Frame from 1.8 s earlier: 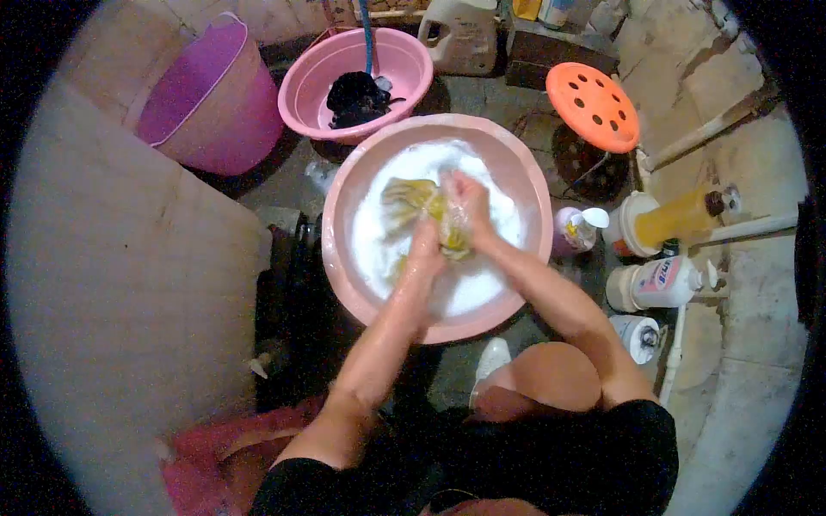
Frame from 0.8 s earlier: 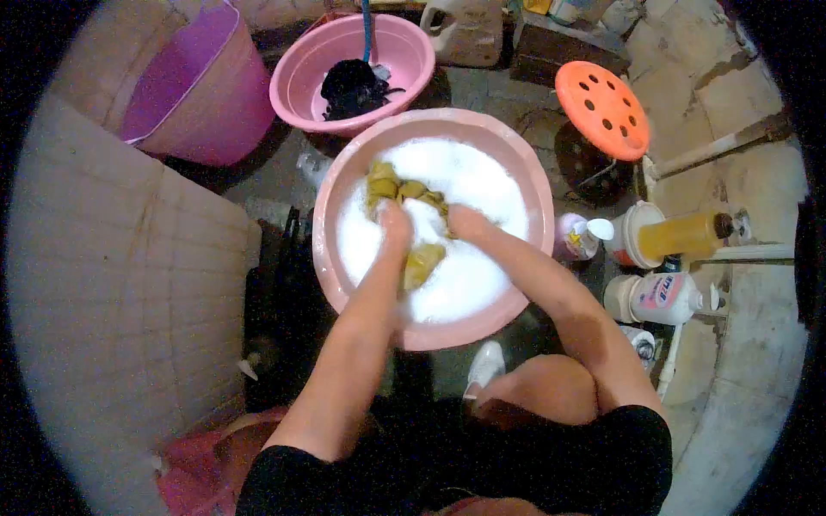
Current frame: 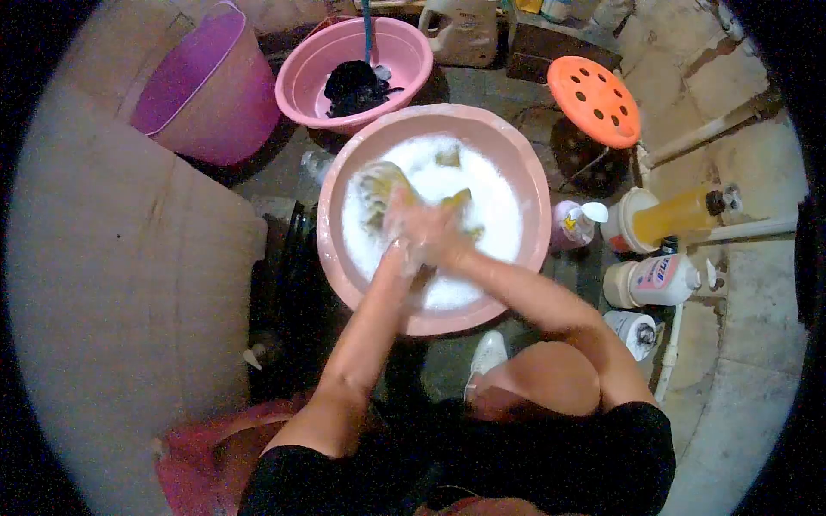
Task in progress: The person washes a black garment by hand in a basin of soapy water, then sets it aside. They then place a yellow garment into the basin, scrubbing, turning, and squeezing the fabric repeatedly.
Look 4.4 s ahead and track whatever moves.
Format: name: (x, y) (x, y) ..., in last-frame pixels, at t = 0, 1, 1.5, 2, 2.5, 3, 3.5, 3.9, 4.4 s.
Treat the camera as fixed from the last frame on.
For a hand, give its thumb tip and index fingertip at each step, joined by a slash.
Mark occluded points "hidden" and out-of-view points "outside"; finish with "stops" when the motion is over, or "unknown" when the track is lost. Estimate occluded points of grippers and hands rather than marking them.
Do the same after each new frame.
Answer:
yellow garment: (410, 204) (425, 186) (413, 187) (411, 216) (412, 194) (419, 199) (404, 206) (403, 202) (412, 199)
left hand: (426, 193)/(440, 190) (389, 169)/(415, 159) (359, 137)/(388, 119) (401, 195)/(391, 195) (435, 205)/(438, 197) (431, 189)/(449, 189) (423, 207)/(437, 207) (418, 210)/(430, 204) (404, 182)/(387, 189)
right hand: (413, 211)/(414, 204) (461, 164)/(456, 185) (455, 198)/(449, 188) (451, 215)/(445, 196) (418, 214)/(427, 206) (437, 189)/(445, 196) (408, 232)/(415, 231) (421, 218)/(432, 222) (445, 196)/(447, 182)

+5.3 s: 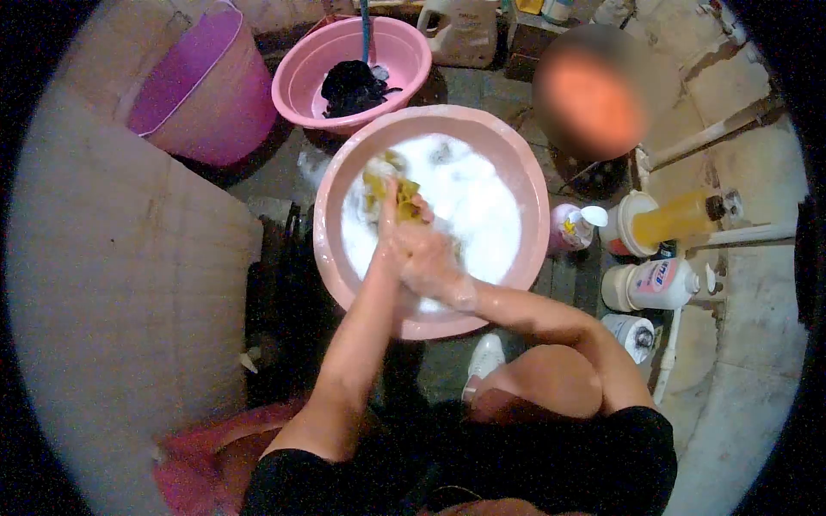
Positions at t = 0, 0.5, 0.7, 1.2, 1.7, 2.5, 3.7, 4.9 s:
yellow garment: (403, 204) (415, 209) (404, 201) (421, 207) (433, 197) (424, 224) (422, 224) (444, 243)
left hand: (402, 190)/(423, 200) (414, 197)/(429, 193) (411, 191)/(424, 191) (416, 191)/(432, 190) (463, 205)/(478, 212) (424, 208)/(435, 208) (421, 217)/(437, 212) (472, 292)/(451, 273)
right hand: (410, 215)/(417, 221) (424, 197)/(434, 196) (417, 209)/(422, 215) (431, 185)/(438, 196) (459, 195)/(456, 170) (428, 206)/(436, 210) (430, 224)/(440, 225) (461, 208)/(462, 187)

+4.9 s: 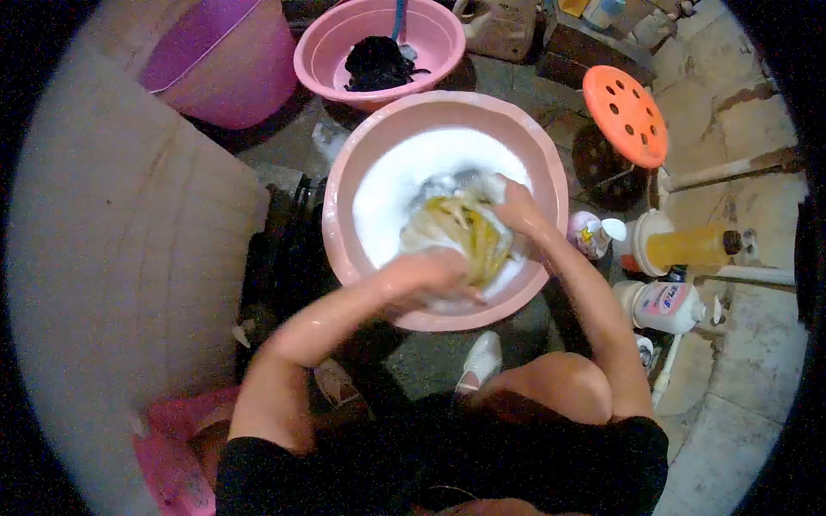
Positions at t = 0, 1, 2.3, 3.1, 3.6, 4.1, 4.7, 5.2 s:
yellow garment: (460, 235) (435, 239) (426, 223) (436, 199) (440, 230) (419, 196) (430, 211) (433, 205)
left hand: (483, 290)/(462, 267) (432, 196)/(413, 179) (427, 184)/(425, 177) (414, 219)/(426, 184) (406, 200)/(409, 174) (448, 221)/(453, 219) (414, 162)/(434, 180) (413, 163)/(401, 142)
right hand: (481, 201)/(484, 180) (468, 189)/(469, 177) (460, 197)/(466, 186) (438, 202)/(456, 169) (455, 204)/(457, 185) (438, 171)/(434, 189) (358, 237)/(362, 234) (472, 170)/(481, 167)

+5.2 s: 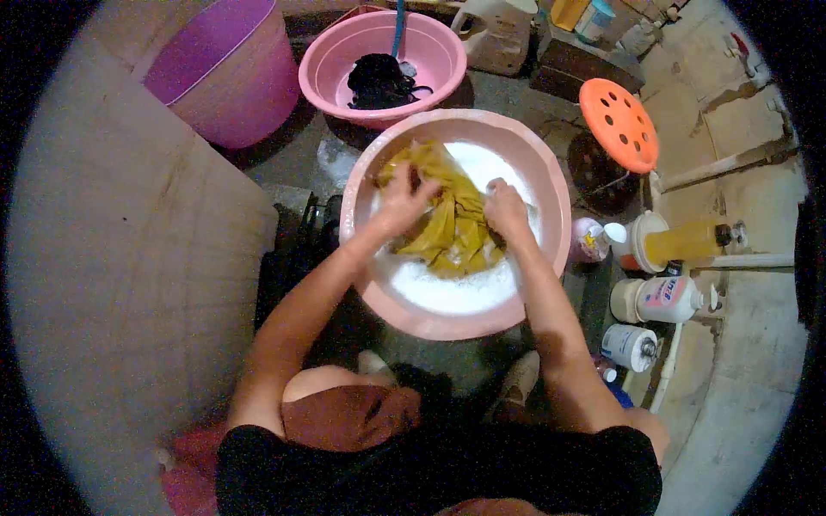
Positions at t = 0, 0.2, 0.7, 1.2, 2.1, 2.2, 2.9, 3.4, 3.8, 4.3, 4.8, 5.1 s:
yellow garment: (445, 219) (451, 230) (455, 225) (442, 230) (452, 242) (443, 243) (434, 229) (443, 209) (448, 196) (448, 236) (449, 224) (469, 221)
left hand: (427, 180)/(413, 160) (442, 220)/(434, 190) (409, 180)/(433, 177) (413, 168)/(430, 171) (453, 216)/(438, 200) (436, 182)/(433, 187) (418, 171)/(429, 172) (403, 152)/(419, 154) (382, 165)/(372, 164) (431, 186)/(424, 187) (434, 181)/(454, 184) (454, 171)/(469, 175)
right hand: (480, 184)/(487, 181) (447, 175)/(466, 155) (392, 207)/(399, 201) (427, 163)/(428, 181) (453, 181)/(460, 178) (451, 178)/(454, 166) (411, 169)/(418, 173) (462, 127)/(462, 130) (475, 149)/(477, 143) (454, 183)/(454, 176) (446, 175)/(449, 177) (472, 157)/(474, 159)

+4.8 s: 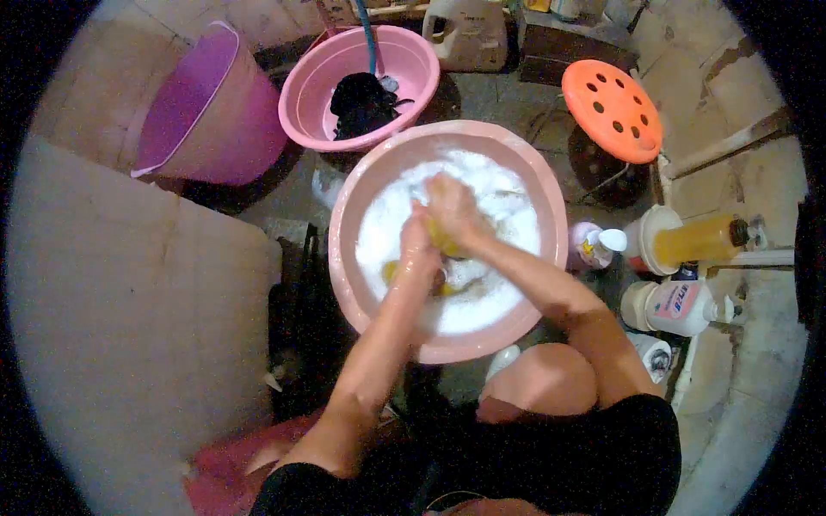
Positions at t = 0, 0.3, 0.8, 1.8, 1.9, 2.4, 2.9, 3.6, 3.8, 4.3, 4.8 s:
yellow garment: (436, 245) (455, 241) (447, 243) (448, 257) (456, 249) (448, 259) (444, 258) (445, 257) (439, 259) (428, 196) (446, 249)
left hand: (417, 202)/(438, 202) (426, 195)/(445, 196) (418, 206)/(409, 200) (416, 197)/(437, 196) (410, 198)/(428, 202) (403, 202)/(424, 212) (419, 200)/(404, 198) (414, 196)/(430, 193) (402, 195)/(422, 191) (314, 116)/(372, 110) (433, 211)/(455, 209)
right hand: (425, 196)/(430, 197) (455, 170)/(459, 172) (450, 194)/(456, 187) (413, 208)/(425, 204) (403, 229)/(414, 216) (415, 212)/(425, 206) (440, 211)/(441, 193) (416, 206)/(419, 200) (401, 221)/(405, 217) (415, 138)/(407, 104) (417, 256)/(420, 239)

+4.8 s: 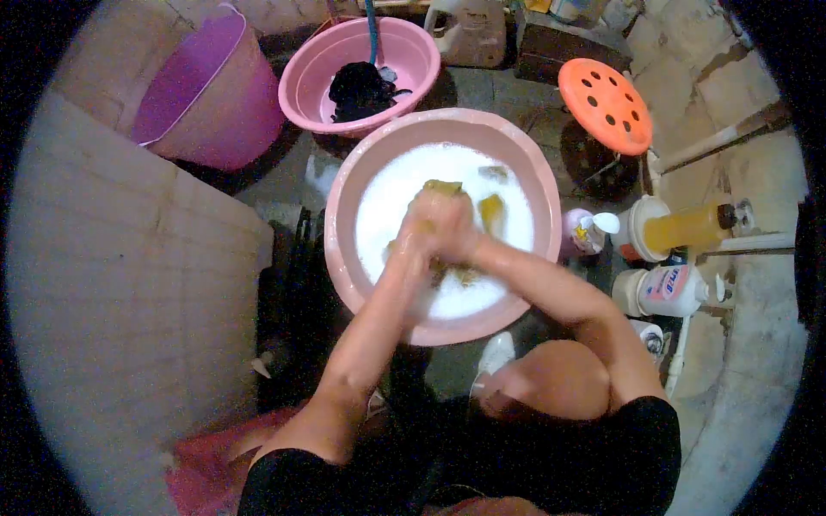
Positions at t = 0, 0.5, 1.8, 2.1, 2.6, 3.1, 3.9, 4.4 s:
yellow garment: (444, 230) (445, 225) (426, 208) (438, 217) (434, 223) (458, 232) (442, 230) (457, 210)
left hand: (432, 192)/(453, 192) (416, 183)/(436, 178) (392, 168)/(439, 173) (419, 196)/(435, 193) (417, 202)/(434, 200) (460, 243)/(454, 227) (399, 216)/(398, 206) (454, 213)/(457, 203)
right hand: (415, 235)/(419, 219) (427, 184)/(434, 190) (432, 239)/(433, 229) (428, 210)/(437, 201) (429, 204)/(440, 208) (468, 174)/(476, 165) (459, 208)/(462, 205) (471, 185)/(469, 169)

